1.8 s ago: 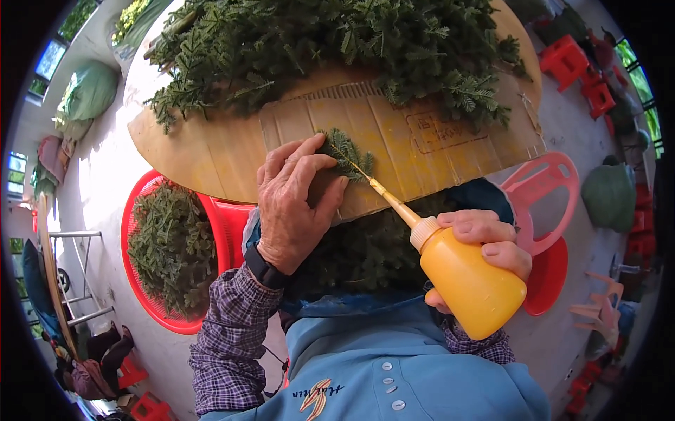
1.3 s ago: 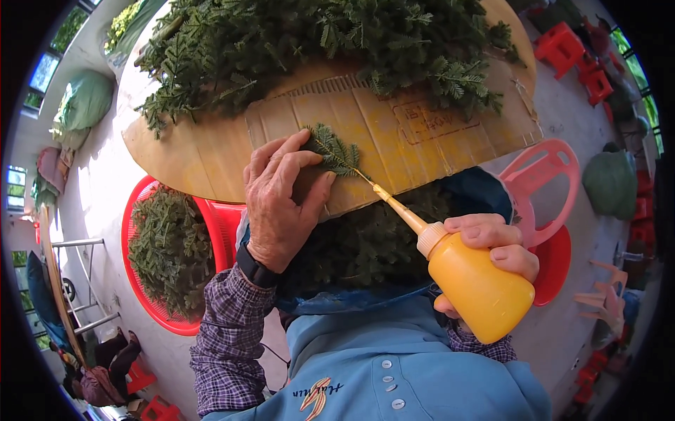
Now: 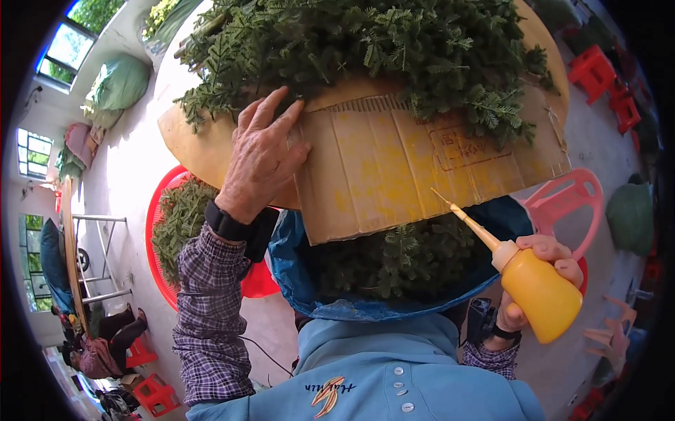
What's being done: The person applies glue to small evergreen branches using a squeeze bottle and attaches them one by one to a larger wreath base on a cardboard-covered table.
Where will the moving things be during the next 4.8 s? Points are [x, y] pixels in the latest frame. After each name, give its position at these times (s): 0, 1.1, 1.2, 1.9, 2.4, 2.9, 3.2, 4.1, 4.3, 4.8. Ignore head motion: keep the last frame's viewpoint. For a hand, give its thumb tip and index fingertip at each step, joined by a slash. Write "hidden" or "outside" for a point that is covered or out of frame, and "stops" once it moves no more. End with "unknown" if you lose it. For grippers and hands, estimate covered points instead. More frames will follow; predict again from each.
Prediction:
yellow squeeze glue bottle: [536, 289] [537, 305] [537, 304] [520, 291] [475, 283] [455, 273] [442, 281] [462, 312] [468, 317] [477, 329]
left hand: [302, 147]/[301, 105] [340, 211]/[350, 180] [342, 208]/[353, 176] [337, 214]/[341, 194] [337, 209]/[344, 191] [348, 209]/[351, 188] [355, 204]/[354, 186] [354, 200]/[352, 190] stops
right hand: [504, 333]/[561, 258] [488, 355]/[566, 274] [486, 354]/[565, 273] [455, 326]/[552, 267] [415, 310]/[501, 255] [394, 298]/[473, 237] [379, 293]/[458, 247] [407, 323]/[490, 287] [410, 339]/[494, 288] [419, 345]/[504, 310]

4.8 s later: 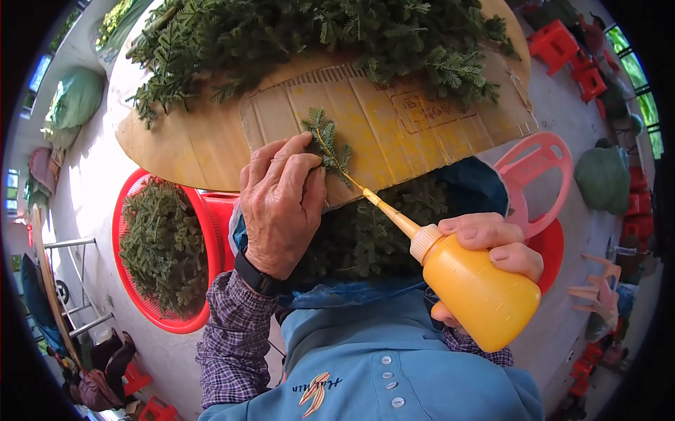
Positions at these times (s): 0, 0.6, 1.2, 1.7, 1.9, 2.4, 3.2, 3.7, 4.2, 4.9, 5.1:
yellow squeeze glue bottle: [476, 286] [555, 289] [557, 258] [556, 262] [559, 262] [543, 239] [555, 239] [544, 235] [482, 229] [486, 244] [494, 254]
small evergreen sprig: hidden hidden hidden hidden hidden hidden [333, 141] [346, 143] [352, 136] stops
left hand: [314, 171]/[311, 159] [377, 253]/[395, 222] [337, 202]/[336, 200] [377, 209]/[378, 176] [390, 247]/[394, 208] outside [334, 194]/[326, 196] [342, 166]/[335, 121] [357, 166]/[332, 119] [362, 167]/[333, 121] [351, 161]/[334, 121]
right hand: [413, 314]/[502, 260] [524, 340]/[575, 263] [521, 291]/[573, 238] [532, 308]/[571, 235] [532, 299]/[572, 234] [514, 279]/[553, 209] [523, 281]/[567, 209] [497, 280]/[562, 205] [416, 259]/[500, 196] [426, 271]/[507, 214] [436, 281]/[514, 227]

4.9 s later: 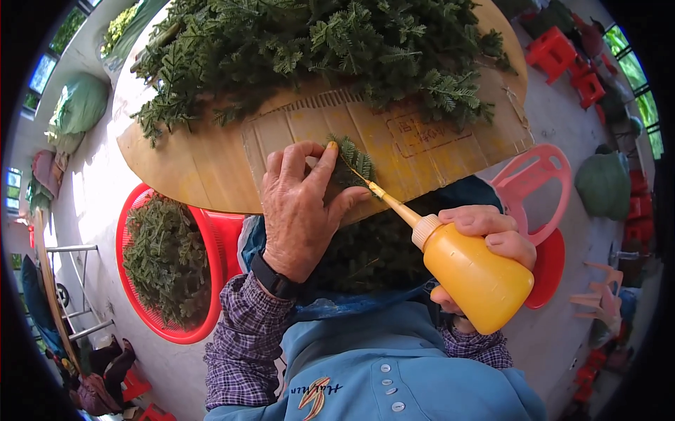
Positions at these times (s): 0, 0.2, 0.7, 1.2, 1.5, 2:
yellow squeeze glue bottle: [472, 270] [481, 279] [491, 293] [531, 303] [529, 285] [533, 283]
small evergreen sprig: [352, 163] [350, 163] [352, 162] [373, 222] hidden hidden
left hand: [359, 192]/[331, 148] [348, 186]/[332, 148] [343, 182]/[330, 148] [350, 203]/[350, 170] [304, 83]/[291, 73] [293, 161]/[286, 158]
right hand: [416, 294]/[493, 242] [425, 304]/[500, 253] [442, 330]/[507, 268] [485, 333]/[547, 281] [488, 321]/[545, 262] [493, 318]/[547, 259]

